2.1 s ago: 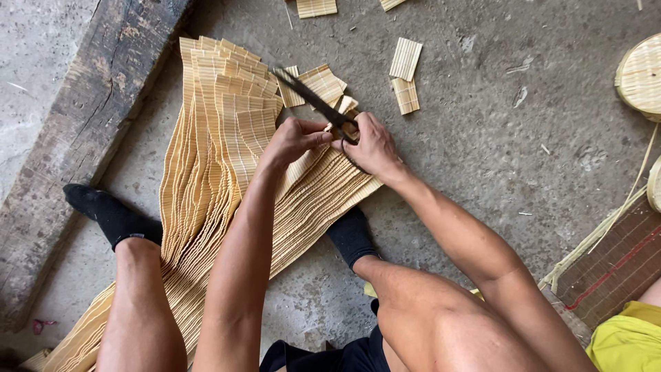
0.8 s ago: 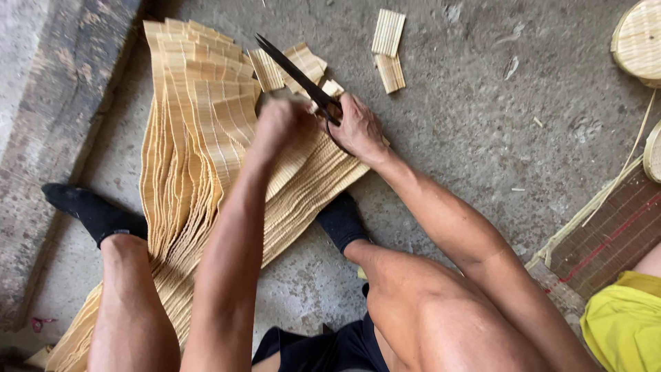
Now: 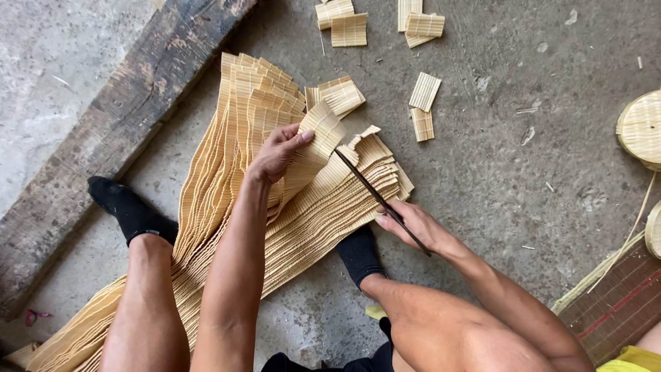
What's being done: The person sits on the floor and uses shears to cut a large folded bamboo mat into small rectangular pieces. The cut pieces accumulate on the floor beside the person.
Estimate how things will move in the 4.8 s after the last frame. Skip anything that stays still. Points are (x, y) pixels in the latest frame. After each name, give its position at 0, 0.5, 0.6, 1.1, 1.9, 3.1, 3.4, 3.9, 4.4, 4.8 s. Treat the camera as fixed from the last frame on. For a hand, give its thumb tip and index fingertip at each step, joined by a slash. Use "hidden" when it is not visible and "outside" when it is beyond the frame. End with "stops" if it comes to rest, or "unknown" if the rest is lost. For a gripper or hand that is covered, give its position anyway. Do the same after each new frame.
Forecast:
large black metal shears: (380, 199) (362, 177) (362, 175) (413, 153) (376, 189) (382, 152) (408, 118) (352, 138) (344, 134) (368, 154)
large folded bamboo mat: (215, 217) (214, 216) (214, 215) (226, 210) (228, 208) (229, 209) (227, 212) (226, 208) (225, 208) (218, 213)
left hand: (313, 135)/(321, 133) (326, 142)/(327, 149) (328, 145)/(328, 152) (346, 137)/(329, 130) (338, 144)/(341, 156) (352, 170)/(341, 151) (336, 157)/(338, 141) (316, 138)/(319, 135) (333, 151)/(335, 144) (314, 129)/(316, 127)
right hand: (381, 218)/(381, 211) (362, 197)/(371, 194) (365, 195)/(373, 198) (399, 183)/(394, 174) (376, 214)/(379, 201) (388, 162)/(405, 165) (396, 147)/(404, 155) (353, 164)/(375, 158) (350, 161)/(369, 154) (368, 181)/(385, 178)

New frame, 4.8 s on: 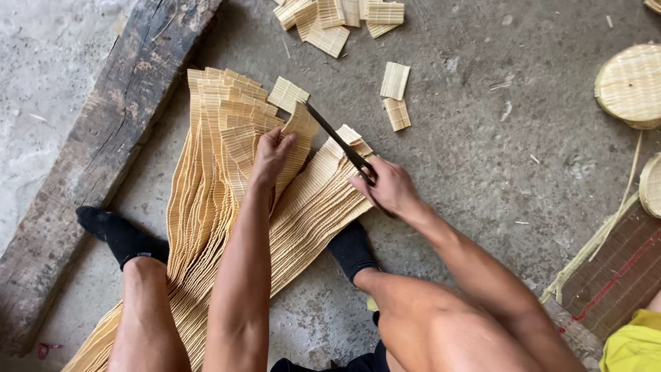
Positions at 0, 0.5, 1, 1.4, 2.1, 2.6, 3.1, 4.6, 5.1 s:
large black metal shears: (351, 154) (354, 186) (361, 182) (397, 164) (378, 167) (362, 184) (357, 190) (380, 152) (382, 211)
large folded bamboo mat: (212, 229) (208, 233) (208, 232) (220, 225) (214, 222) (210, 230) (209, 230) (226, 217) (218, 220)
left hand: (297, 135)/(299, 132) (309, 150)/(315, 156) (312, 156)/(315, 164) (333, 155)/(318, 136) (299, 130)/(304, 128) (313, 158)/(316, 162) (314, 159)/(318, 164) (329, 161)/(327, 149) (306, 145)/(312, 151)
right hand: (354, 182)/(372, 176) (358, 210)/(360, 205) (364, 201)/(374, 207) (384, 199)/(375, 179) (380, 190)/(383, 171) (371, 212)/(372, 206) (363, 214)/(366, 201) (376, 176)/(390, 181) (386, 236)/(388, 226)

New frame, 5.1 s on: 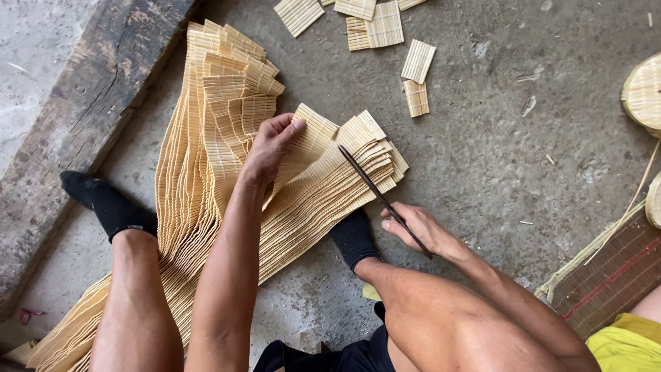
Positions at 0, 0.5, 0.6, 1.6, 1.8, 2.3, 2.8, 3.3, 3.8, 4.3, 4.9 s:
large black metal shears: (380, 196) (359, 180) (361, 178) (378, 190) (378, 188) (361, 205) (355, 184) (404, 163) (377, 196) (366, 189) (370, 182)
large folded bamboo mat: (203, 200) (196, 205) (197, 203) (207, 195) (202, 195) (194, 213) (193, 207) (200, 202) (203, 199) stops
left hand: (304, 123)/(309, 129) (313, 144)/(319, 149) (307, 141)/(309, 149) (318, 124)/(320, 126) (289, 101)/(293, 117) (297, 133)/(302, 136) (314, 150)/(317, 154) (336, 139)/(319, 122) (303, 113)/(308, 132) (323, 143)/(326, 147) (321, 144)/(321, 151)
right hand: (383, 223)/(385, 212) (365, 201)/(369, 201) (369, 196)/(376, 199) (378, 215)/(382, 221) (410, 259)/(392, 228) (391, 273)/(375, 209) (363, 209)/(368, 205) (389, 196)/(381, 174) (382, 223)/(380, 208) (370, 214)/(369, 199) (377, 203)/(385, 208)

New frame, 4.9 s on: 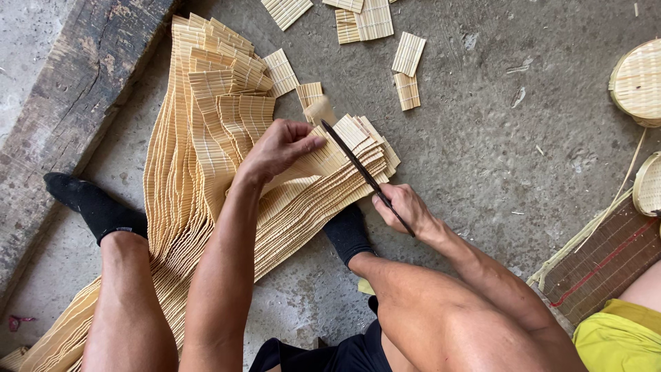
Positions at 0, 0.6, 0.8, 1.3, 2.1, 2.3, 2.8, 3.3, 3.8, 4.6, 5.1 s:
large black metal shears: (369, 178) (407, 170) (389, 182) (364, 186) (407, 165) (407, 165) (356, 147) (348, 134) (344, 129) (359, 185) (349, 178)
left hand: (320, 141)/(319, 147) (322, 143)/(316, 140) (306, 126)/(306, 132) (311, 147)/(317, 149) (334, 153)/(322, 128) (327, 156)/(324, 142) (332, 164)/(326, 151) (327, 153)/(329, 135) (332, 145)/(331, 131) (296, 132)/(305, 131) (307, 143)/(315, 145)
right hand: (377, 199)/(384, 204) (390, 194)/(390, 176) (386, 206)/(386, 188) (367, 211)/(368, 201) (392, 197)/(384, 175) (393, 194)/(386, 181) (356, 172)/(374, 170) (346, 161)/(363, 148) (346, 153)/(362, 147) (362, 213)/(363, 203) (352, 201)/(356, 194)

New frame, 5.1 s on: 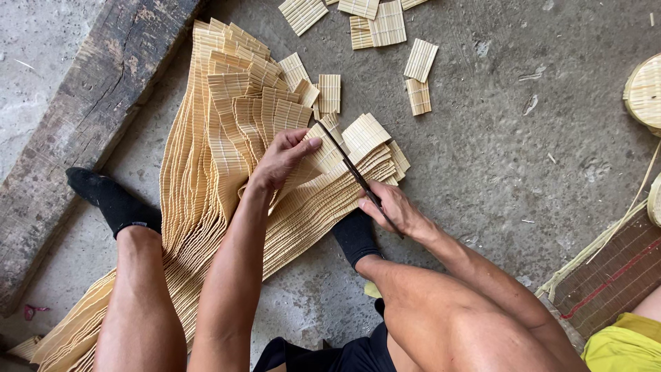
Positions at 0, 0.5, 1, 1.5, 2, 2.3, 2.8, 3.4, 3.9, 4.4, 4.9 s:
large black metal shears: (359, 179) (410, 156) (352, 132) (359, 121) (388, 184) (367, 178) (367, 177) (411, 157) (377, 145) (344, 118) (378, 191)
large folded bamboo mat: (207, 197) (212, 193) (215, 191) (211, 187) (213, 194) (206, 196) (206, 196) (219, 195) (213, 193) (206, 182) (207, 195)
left hand: (321, 142)/(328, 145) (340, 153)/(327, 121) (343, 154)/(343, 147) (330, 142)/(326, 135) (317, 118)/(321, 114) (323, 136)/(329, 138) (331, 143)/(334, 145) (329, 126)/(312, 96) (335, 151)/(337, 138) (317, 122)/(318, 118) (304, 120)/(313, 119)
right hand: (361, 202)/(366, 196) (395, 187)/(390, 173) (353, 162)/(376, 152) (359, 151)/(377, 145) (385, 205)/(391, 195) (368, 204)/(369, 196) (371, 195)/(377, 195) (397, 180)/(396, 169) (366, 169)/(385, 166) (345, 148)/(365, 141) (378, 211)/(382, 203)

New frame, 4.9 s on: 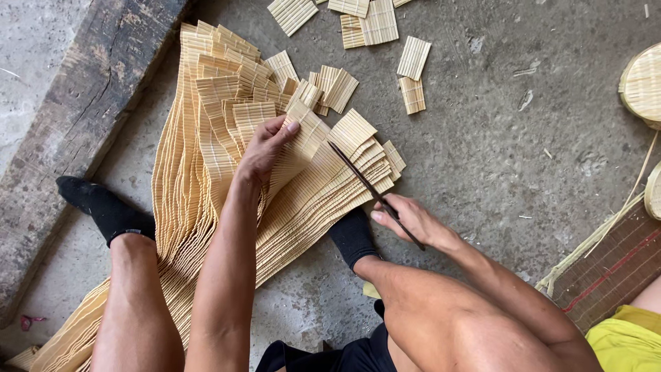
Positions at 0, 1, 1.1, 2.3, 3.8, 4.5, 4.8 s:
large black metal shears: (374, 192) (378, 169) (395, 156) (347, 127) (353, 174) (394, 162) (384, 198)
left hand: (297, 124)/(307, 122) (285, 114)/(271, 93) (329, 147)/(312, 117) (295, 121)/(295, 123) (320, 149)/(321, 157) (330, 154)/(322, 135) (309, 129)/(312, 131)
right hand: (375, 213)/(379, 204) (371, 186)/(374, 186) (384, 181)/(384, 175) (348, 150)/(364, 148) (357, 187)/(366, 192) (391, 185)/(392, 183) (387, 218)/(390, 207)

